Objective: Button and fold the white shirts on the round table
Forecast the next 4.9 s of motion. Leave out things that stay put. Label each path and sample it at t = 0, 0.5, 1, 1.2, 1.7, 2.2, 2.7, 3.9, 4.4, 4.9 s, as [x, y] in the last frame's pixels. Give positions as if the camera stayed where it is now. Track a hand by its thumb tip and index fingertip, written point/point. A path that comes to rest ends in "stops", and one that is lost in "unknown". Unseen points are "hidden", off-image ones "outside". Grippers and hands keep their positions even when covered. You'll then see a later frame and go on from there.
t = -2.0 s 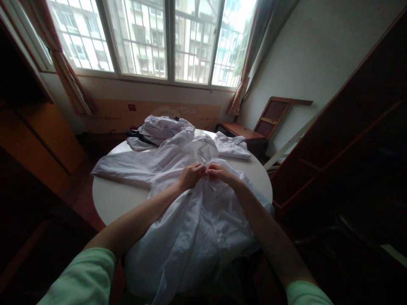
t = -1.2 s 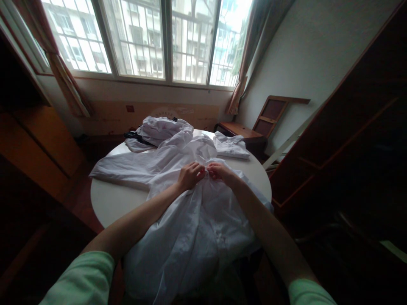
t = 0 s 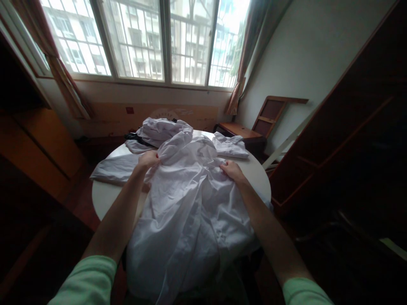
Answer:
white button-up shirt: [199, 195] [202, 171] [201, 177] [201, 178] [201, 176] [200, 175] [200, 176] stops
right hand: [218, 166]/[223, 169] [226, 140]/[230, 134] [202, 178]/[207, 173] [204, 178]/[207, 177] [205, 171]/[205, 172] [202, 170]/[202, 171] [200, 170]/[199, 170] [200, 175]/[200, 176] stops

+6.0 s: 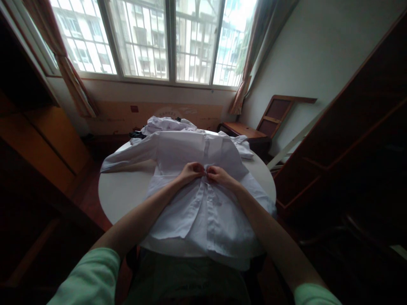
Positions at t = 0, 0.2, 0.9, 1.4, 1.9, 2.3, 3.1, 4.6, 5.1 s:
left hand: [207, 175]/[204, 171] [207, 175]/[207, 169] [208, 177]/[208, 177] [207, 174]/[206, 176] [208, 173]/[206, 174] [208, 172]/[208, 174] [209, 170]/[206, 171] [199, 199]/[193, 201] [207, 192]/[197, 194]
right hand: [207, 176]/[208, 176] [207, 176]/[209, 175] [206, 178]/[207, 177] [205, 176]/[207, 175] [206, 173]/[208, 172] [208, 172]/[210, 171] [209, 170]/[212, 170] [204, 204]/[208, 204] [208, 186]/[209, 189]

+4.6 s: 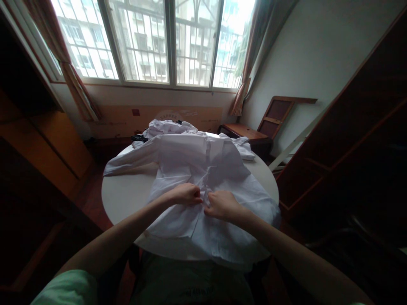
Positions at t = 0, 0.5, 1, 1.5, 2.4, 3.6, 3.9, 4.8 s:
left hand: [201, 201]/[196, 203] [209, 194]/[200, 197] [207, 195]/[202, 198] [209, 197]/[203, 200] [209, 197]/[204, 201] [209, 202]/[204, 205] stops
right hand: [206, 207]/[211, 206] [211, 189]/[211, 191] [208, 195]/[211, 200] [209, 195]/[211, 199] [207, 201]/[209, 201] stops

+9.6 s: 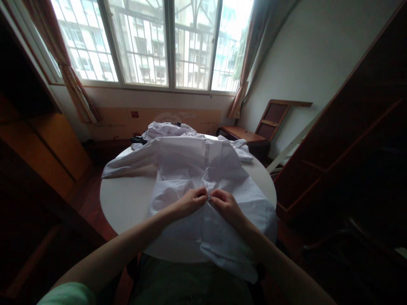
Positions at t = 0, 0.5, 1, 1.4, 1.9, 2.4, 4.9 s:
white button-up shirt: [206, 180] [206, 181] [206, 181] [206, 182] [206, 183] [209, 187] [194, 186]
left hand: [207, 199]/[204, 201] [209, 196]/[204, 200] [210, 195]/[205, 200] [181, 216]/[185, 203] [156, 214]/[161, 204] [149, 221]/[148, 224] [114, 219]/[111, 216]
right hand: [210, 198]/[212, 202] [210, 199]/[213, 203] [210, 199]/[211, 203] [227, 192]/[227, 194] [235, 165]/[238, 168] [255, 159]/[260, 161] [181, 119]/[180, 119]

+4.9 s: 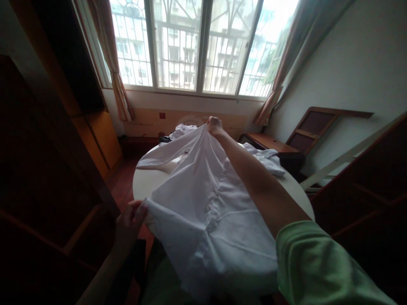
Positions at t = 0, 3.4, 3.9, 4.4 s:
white button-up shirt: [218, 191] [218, 207] [219, 210] [222, 211]
right hand: [210, 124]/[208, 124] [296, 181]/[298, 179] [299, 195]/[306, 195] [308, 169]/[308, 173]

